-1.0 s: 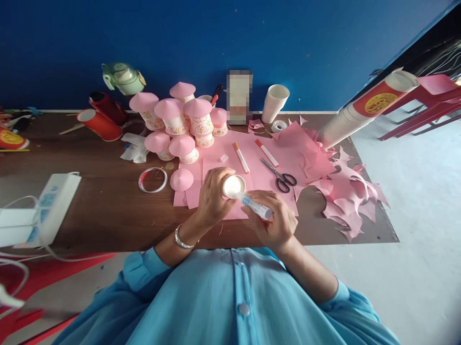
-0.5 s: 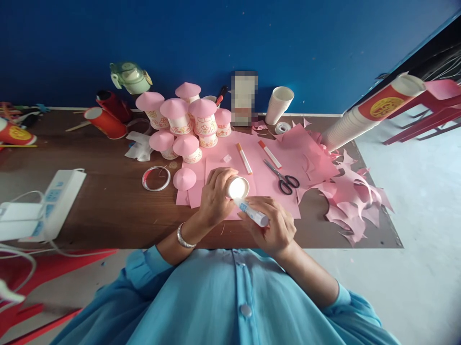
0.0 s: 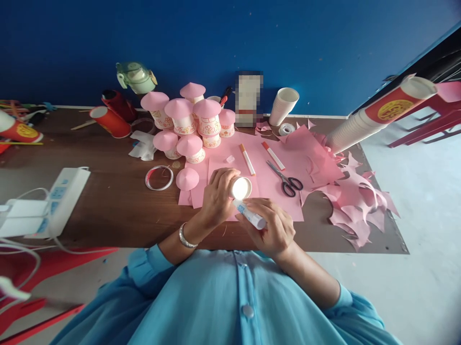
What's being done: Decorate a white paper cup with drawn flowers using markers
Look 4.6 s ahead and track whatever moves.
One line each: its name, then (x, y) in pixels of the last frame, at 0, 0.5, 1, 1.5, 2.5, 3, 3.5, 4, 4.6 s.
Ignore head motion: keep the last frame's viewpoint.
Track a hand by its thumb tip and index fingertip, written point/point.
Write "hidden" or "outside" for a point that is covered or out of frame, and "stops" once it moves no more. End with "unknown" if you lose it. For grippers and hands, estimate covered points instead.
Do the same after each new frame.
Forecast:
small white paper cup: (241, 189) (242, 188) (243, 188) (244, 190) (245, 192) (244, 194) (247, 199) stops
clear glue tube with blue label: (251, 216) (250, 213) (248, 212) (245, 213) (258, 204) (260, 206) (272, 182) (255, 197) (270, 184)
left hand: (238, 187)/(241, 175) (238, 186)/(242, 175) (239, 187)/(243, 177) (240, 187)/(243, 178) (239, 190)/(246, 181) (244, 195)/(249, 181) (243, 198)/(249, 185) (244, 197)/(250, 183) (255, 209)/(250, 185)
right hand: (240, 212)/(243, 205) (239, 209)/(243, 203) (238, 211)/(240, 202) (237, 211)/(239, 203) (248, 201)/(251, 194) (249, 203)/(252, 196) (264, 182)/(266, 178) (246, 198)/(246, 191) (261, 186)/(265, 182)

